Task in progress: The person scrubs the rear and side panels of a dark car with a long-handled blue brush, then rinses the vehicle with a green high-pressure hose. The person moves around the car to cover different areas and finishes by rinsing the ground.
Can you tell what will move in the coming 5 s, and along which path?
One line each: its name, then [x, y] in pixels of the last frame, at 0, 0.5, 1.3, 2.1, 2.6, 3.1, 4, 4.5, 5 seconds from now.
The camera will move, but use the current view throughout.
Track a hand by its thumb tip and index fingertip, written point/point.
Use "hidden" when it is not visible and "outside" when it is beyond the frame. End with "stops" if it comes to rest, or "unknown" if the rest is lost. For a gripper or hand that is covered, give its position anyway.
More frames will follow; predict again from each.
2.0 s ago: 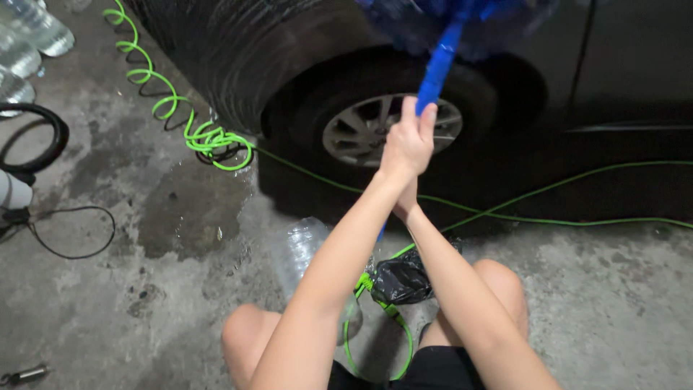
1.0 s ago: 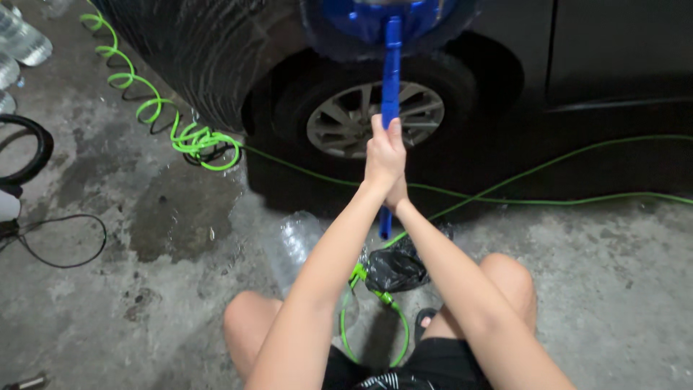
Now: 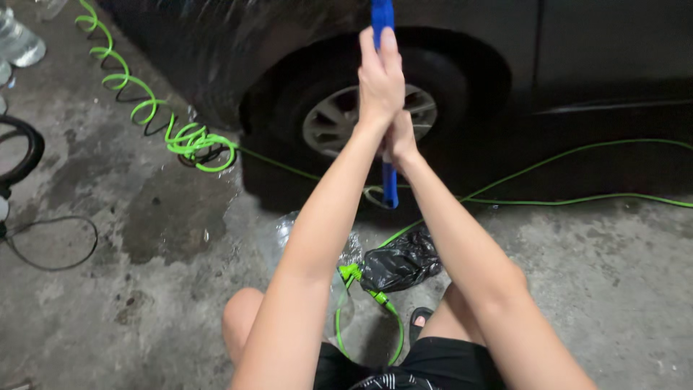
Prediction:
long-handled blue brush: [382, 22] [377, 107] [377, 46] [347, 74] [466, 113] [355, 63] [442, 66] [442, 23] [451, 116]
left hand: [387, 36]/[385, 31] [385, 132]/[382, 126] outside [360, 94]/[362, 98] [467, 129]/[452, 126] [373, 77]/[383, 81] [446, 85]/[440, 87] [449, 26]/[444, 29] unknown
right hand: [384, 108]/[375, 128] [387, 181]/[370, 179] outside [371, 152]/[372, 155] [426, 170]/[418, 172] [388, 145]/[392, 149] [404, 140]/[402, 140] [440, 93]/[421, 122] [468, 17]/[446, 48]

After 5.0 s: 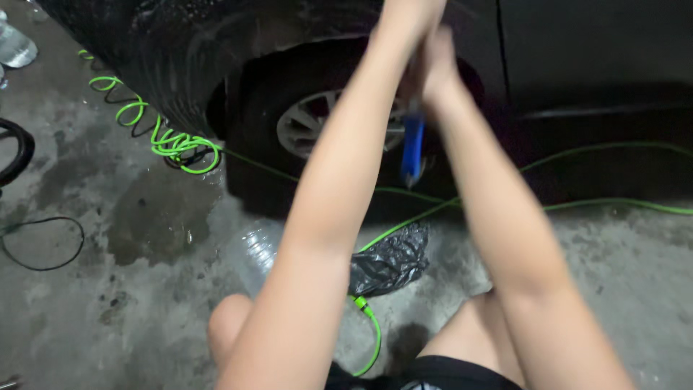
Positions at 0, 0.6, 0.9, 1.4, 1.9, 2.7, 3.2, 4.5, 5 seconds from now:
long-handled blue brush: [414, 125] [314, 77] [315, 83] [341, 119] [347, 129] [342, 144] [349, 130] [355, 146] [355, 146]
green hose with spray nozzle: [361, 302] [361, 302] [361, 302] [361, 302] [361, 302] [361, 302] [361, 302] [341, 272] [339, 263]
right hand: [427, 24]/[406, 56] [322, 147]/[322, 168] [316, 151]/[313, 160] [333, 170]/[335, 155] [342, 163]/[342, 156] [356, 168]/[361, 156] [345, 159]/[349, 143] [371, 284]/[364, 266] [367, 267]/[367, 257]

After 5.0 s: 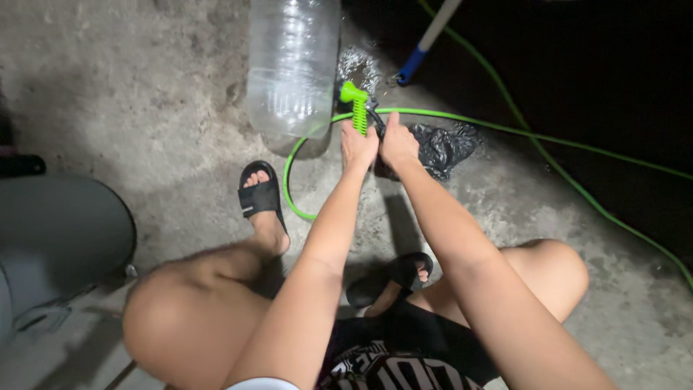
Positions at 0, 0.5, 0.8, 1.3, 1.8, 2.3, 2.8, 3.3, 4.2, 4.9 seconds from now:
green hose with spray nozzle: [360, 108] [348, 56] outside hidden hidden hidden hidden hidden hidden hidden
left hand: [371, 127]/[353, 122] [384, 68]/[346, 71] outside unknown
right hand: [385, 136]/[392, 125] [381, 69]/[376, 57] outside unknown

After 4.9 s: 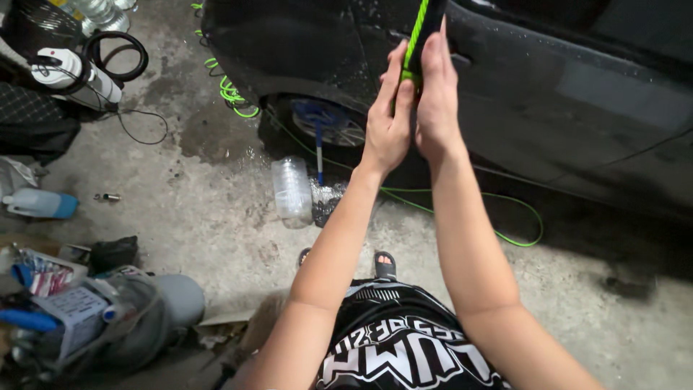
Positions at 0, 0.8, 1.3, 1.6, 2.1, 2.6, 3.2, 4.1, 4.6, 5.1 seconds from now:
green hose with spray nozzle: [422, 27] [420, 56] [384, 77] [361, 88] [345, 109] [366, 142] [422, 158] [433, 171] [338, 145] [273, 133]
left hand: [409, 82]/[402, 46] [418, 113]/[404, 80] [390, 136]/[374, 107] [369, 144]/[353, 116] [350, 168]/[338, 143] [366, 187]/[355, 158] [428, 206]/[411, 182] [446, 223]/[419, 194] [350, 195]/[328, 162] [283, 180]/[267, 147]
right hand: [436, 41]/[430, 9] [438, 70]/[414, 58] [399, 106]/[385, 78] [375, 115]/[361, 93] [356, 142]/[345, 127] [377, 162]/[367, 141] [435, 181]/[412, 173] [453, 199]/[428, 173] [355, 177]/[344, 141] [284, 169]/[284, 130]

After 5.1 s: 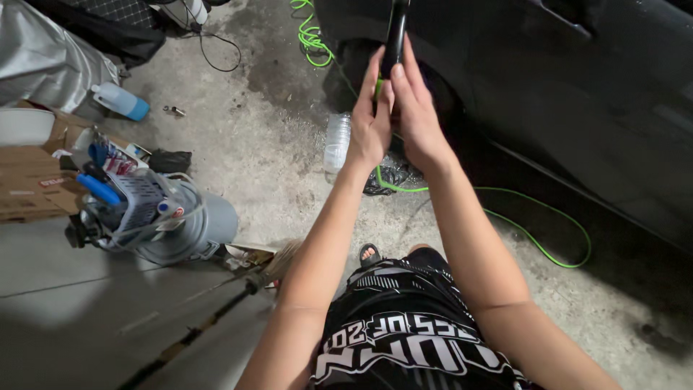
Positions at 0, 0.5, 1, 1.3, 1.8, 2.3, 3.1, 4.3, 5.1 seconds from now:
green hose with spray nozzle: [395, 32] outside outside outside outside outside outside outside outside
left hand: [389, 85]/[379, 51] [397, 30]/outside outside outside outside outside [272, 45]/[271, 26] outside outside
right hand: [397, 70]/[403, 36] [405, 11]/outside outside outside outside outside [278, 35]/[287, 27] [225, 1]/outside outside

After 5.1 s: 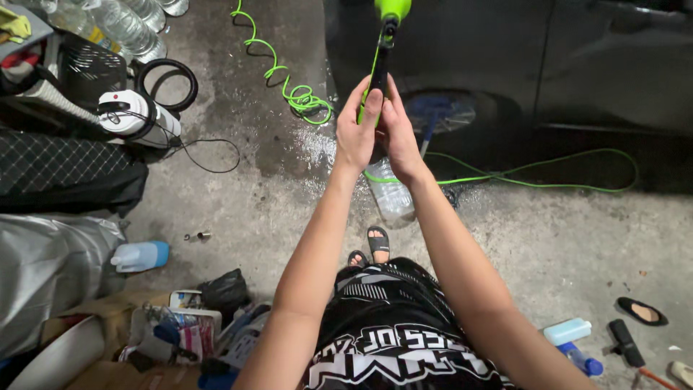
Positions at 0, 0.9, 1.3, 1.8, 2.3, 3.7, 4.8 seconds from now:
green hose with spray nozzle: [384, 46] outside outside outside outside [280, 34] [258, 1]
left hand: [376, 99]/[373, 81] outside outside outside outside [264, 66]/[271, 66] [186, 14]/outside
right hand: [389, 106]/[385, 82] [316, 57]/[315, 47] [303, 85]/[296, 84] [262, 48]/[259, 54] [271, 74]/[283, 88] [255, 89]/[254, 99] [294, 91]/[307, 93]

